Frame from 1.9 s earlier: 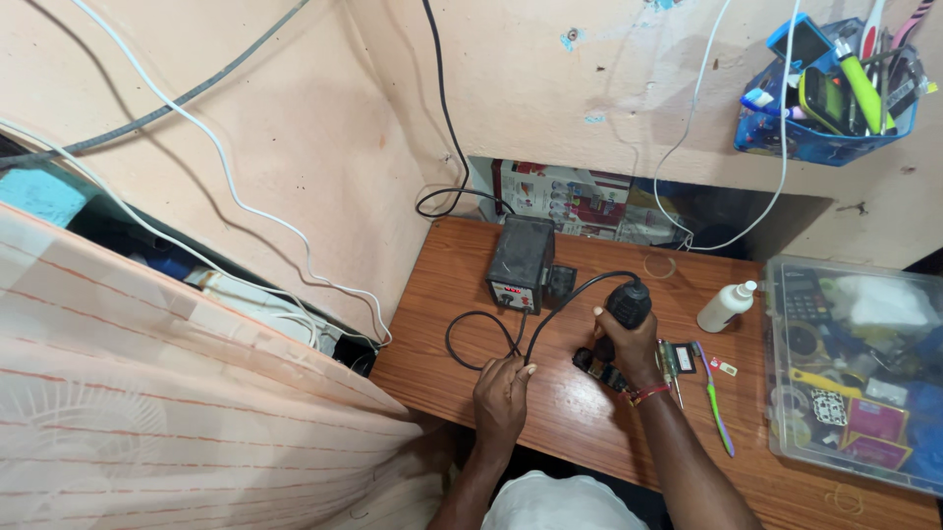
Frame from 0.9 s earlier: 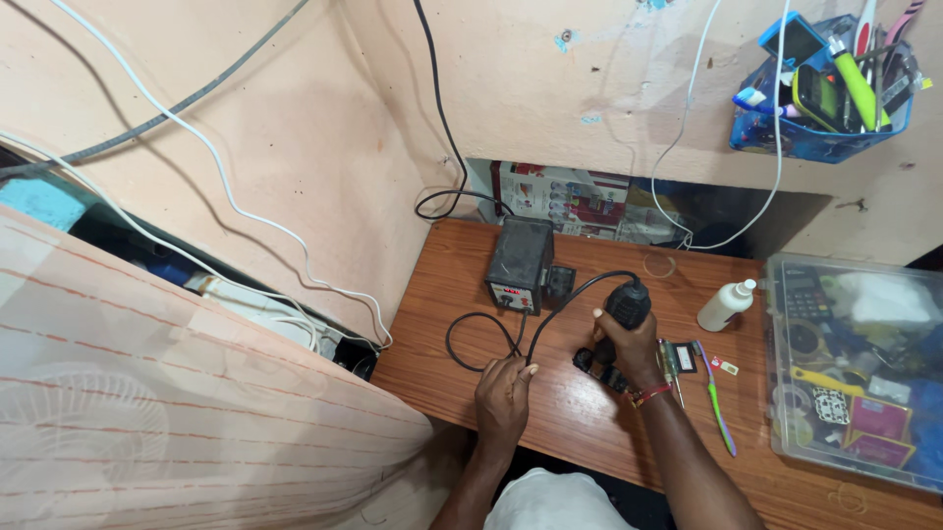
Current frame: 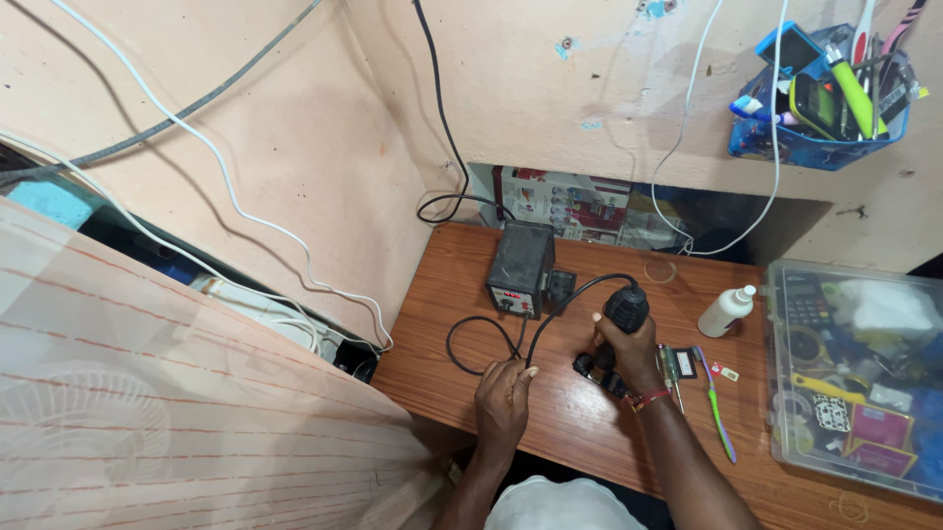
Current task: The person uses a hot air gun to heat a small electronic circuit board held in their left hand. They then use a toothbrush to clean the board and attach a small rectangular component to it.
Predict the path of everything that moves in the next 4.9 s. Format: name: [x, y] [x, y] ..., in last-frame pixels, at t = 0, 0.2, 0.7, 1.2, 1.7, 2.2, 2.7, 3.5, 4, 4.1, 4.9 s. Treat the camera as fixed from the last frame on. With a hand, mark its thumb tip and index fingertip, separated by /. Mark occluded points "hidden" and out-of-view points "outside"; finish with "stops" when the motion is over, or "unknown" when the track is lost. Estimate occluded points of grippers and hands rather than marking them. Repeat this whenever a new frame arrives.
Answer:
black hot air gun: [620, 321] [624, 322] [621, 320] [621, 318] [627, 318] [634, 322] [651, 330] [667, 332] stops
left hand: [534, 368]/[528, 366] [535, 369]/[530, 367] [537, 368]/[531, 367] [534, 369]/[530, 367] [537, 369]/[533, 367] [538, 369]/[535, 366] [548, 373]/[546, 369] [564, 381]/[561, 376] stops
right hand: [596, 316]/[602, 322] [600, 318]/[607, 322] [597, 317]/[604, 317] [596, 312]/[603, 315] [601, 309]/[607, 316] [608, 315]/[613, 320] [622, 318]/[627, 324] [640, 317]/[646, 324] [642, 319]/[650, 323] [640, 321]/[649, 325] [640, 324]/[646, 332]

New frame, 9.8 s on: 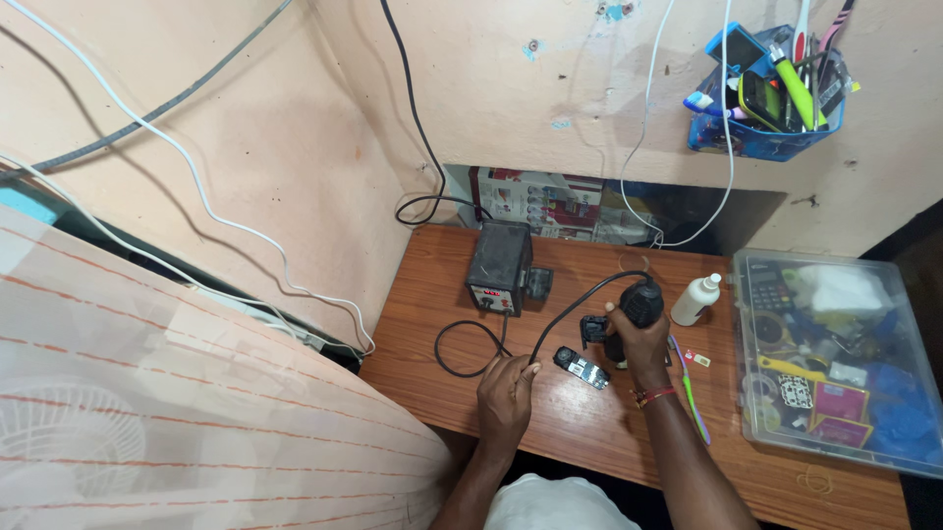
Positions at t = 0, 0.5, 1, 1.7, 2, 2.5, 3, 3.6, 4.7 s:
black hot air gun: [635, 317] [628, 315] [631, 321] [626, 321] [626, 322] [630, 324] [666, 339] [572, 298] [535, 273]
left hand: [537, 365]/[535, 361] [534, 365]/[534, 361] [535, 365]/[535, 362] [535, 366]/[533, 362] [533, 366]/[531, 363] [530, 369]/[528, 365] [510, 381]/[539, 376] [553, 341]/[555, 333] [522, 305]/[536, 308]
right hand: [609, 306]/[615, 315] [603, 308]/[607, 316] [605, 316]/[610, 320] [600, 316]/[606, 325] [600, 319]/[607, 329] [601, 318]/[608, 318] [620, 360]/[629, 331] [551, 334]/[538, 324] [541, 302]/[534, 315]

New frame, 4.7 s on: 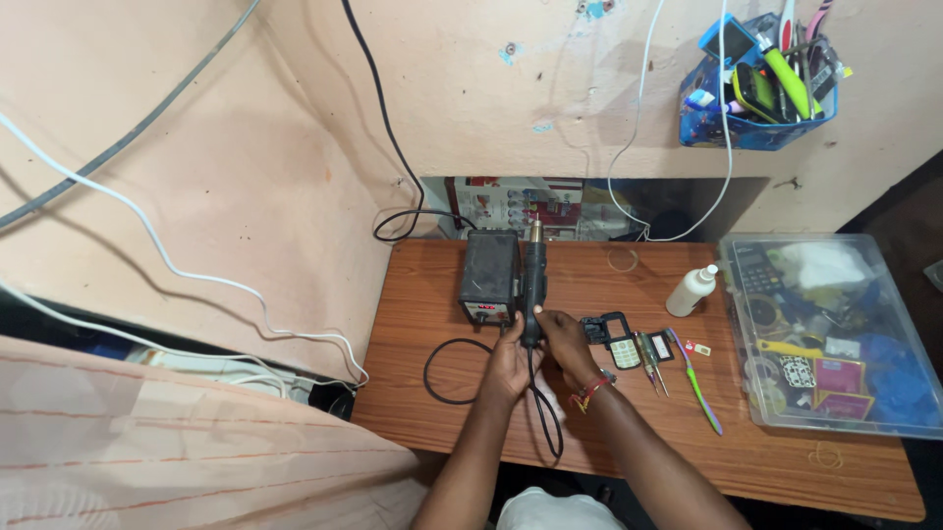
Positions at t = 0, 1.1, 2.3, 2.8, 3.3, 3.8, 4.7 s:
black hot air gun: [532, 283] [549, 292] stops
phone circuit board: hidden [586, 371] [603, 382] [598, 395] [633, 391] [673, 393] [705, 406]
left hand: [518, 313]/[532, 315] [556, 350]/[555, 339] [578, 393]/[576, 371] [583, 408]/[570, 383] [606, 427]/[586, 380] [630, 434]/[609, 378] [667, 459]/[632, 402]
right hand: [538, 309]/[531, 322] [590, 328]/[588, 326] [645, 397]/[651, 384] [609, 416]/[606, 367] [642, 419]/[625, 358] [651, 428]/[625, 376] [679, 446]/[642, 395]

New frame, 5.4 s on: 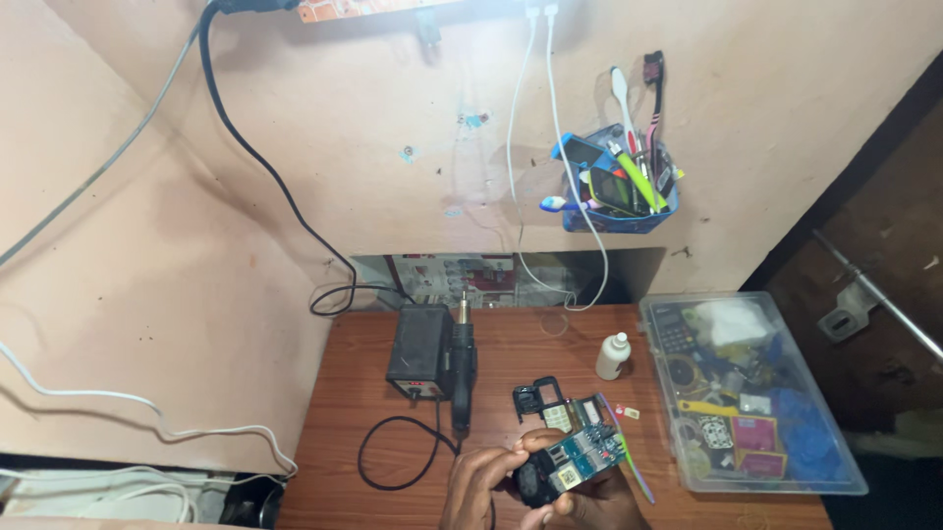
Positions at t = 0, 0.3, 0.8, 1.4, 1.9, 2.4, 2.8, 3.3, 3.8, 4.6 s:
phone circuit board: [569, 464] [573, 442] [565, 466] [567, 469] [572, 444] [548, 415] [546, 410] [532, 411] [524, 406] [522, 403]
green and purple toothbrush: [628, 452] [628, 452] [628, 452] [628, 452] [628, 452] [628, 452] [614, 438] [607, 423] [576, 430] [567, 445]
left hand: [552, 505]/[519, 453] [555, 489]/[525, 434] [548, 495]/[509, 448] [544, 493]/[513, 455] [549, 484]/[521, 428] [515, 438]/[507, 396] [512, 422]/[509, 384] [515, 433]/[498, 392] [512, 437]/[489, 397] [508, 434]/[489, 394]
right hand: [563, 498]/[536, 447] [568, 478]/[542, 424] [555, 501]/[527, 445] [558, 500]/[531, 446] [570, 470]/[548, 421] [637, 398]/[625, 394] [615, 450]/[624, 451] [616, 449]/[619, 431] [586, 460]/[597, 440] [573, 471]/[582, 452]

